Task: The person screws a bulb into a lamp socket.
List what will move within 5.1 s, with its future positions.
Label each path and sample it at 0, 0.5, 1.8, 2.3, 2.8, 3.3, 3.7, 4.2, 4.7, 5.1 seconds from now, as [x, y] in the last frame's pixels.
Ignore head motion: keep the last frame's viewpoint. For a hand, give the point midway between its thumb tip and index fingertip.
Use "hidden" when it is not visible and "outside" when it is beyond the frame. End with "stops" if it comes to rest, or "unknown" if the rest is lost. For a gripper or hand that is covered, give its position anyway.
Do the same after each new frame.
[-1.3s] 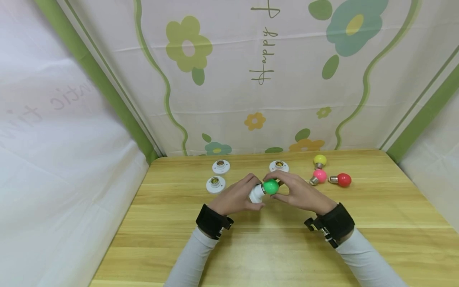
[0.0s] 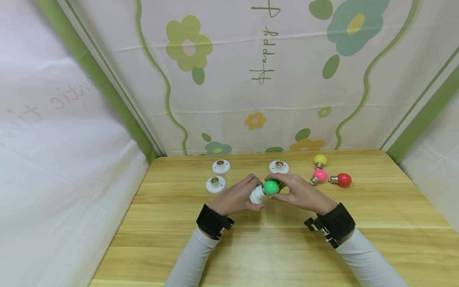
green light bulb: [271, 187] [271, 187] [272, 187] [267, 186] [271, 184] [277, 184] [282, 183] stops
white lamp socket: [257, 195] [258, 194] [258, 194] [261, 195] [267, 196] [273, 194] [279, 193] stops
right hand: [268, 192] [268, 191] [269, 190] [267, 189] [269, 187] [275, 186] [281, 185] stops

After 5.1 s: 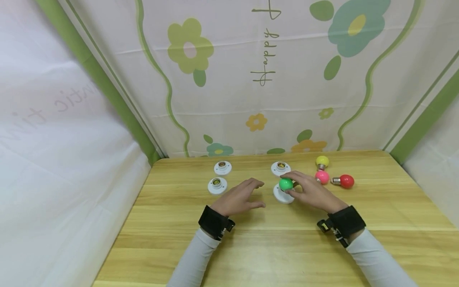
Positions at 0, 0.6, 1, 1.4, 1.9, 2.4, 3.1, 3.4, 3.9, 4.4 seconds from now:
left hand: [265, 197] [262, 191] [264, 180] [268, 170] [273, 167] [277, 167] [280, 168] [282, 168] stops
right hand: [285, 186] [287, 184] [294, 182] [302, 181] [313, 181] [315, 179] stops

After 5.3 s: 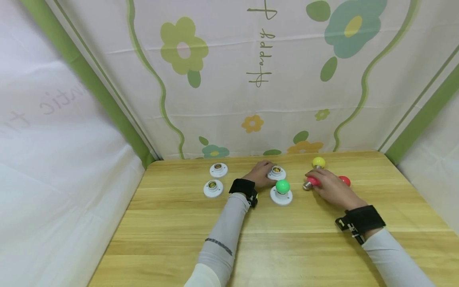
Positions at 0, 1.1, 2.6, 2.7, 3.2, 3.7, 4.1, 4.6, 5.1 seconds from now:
pink light bulb: [313, 183] [307, 176] [290, 171] [288, 171] [283, 170] [280, 169] [280, 170] [278, 170] [276, 171]
white lamp socket: [277, 173] [267, 173] [255, 177] [255, 178] stops
left hand: [279, 174] [270, 175] [259, 178] [259, 179] [260, 181] stops
right hand: [311, 182] [306, 178] [288, 173] [286, 173] [280, 171] [278, 170] [277, 171] [276, 172] [273, 174]

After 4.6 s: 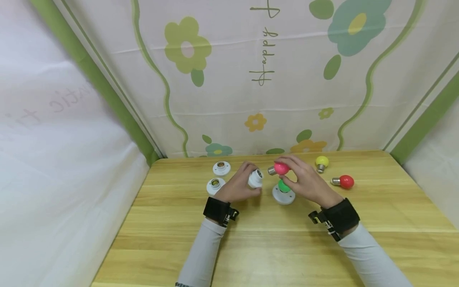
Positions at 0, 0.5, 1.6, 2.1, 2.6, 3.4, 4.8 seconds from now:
pink light bulb: [280, 168] [278, 170] [272, 174] stops
right hand: [279, 171] [276, 173] [270, 177] stops

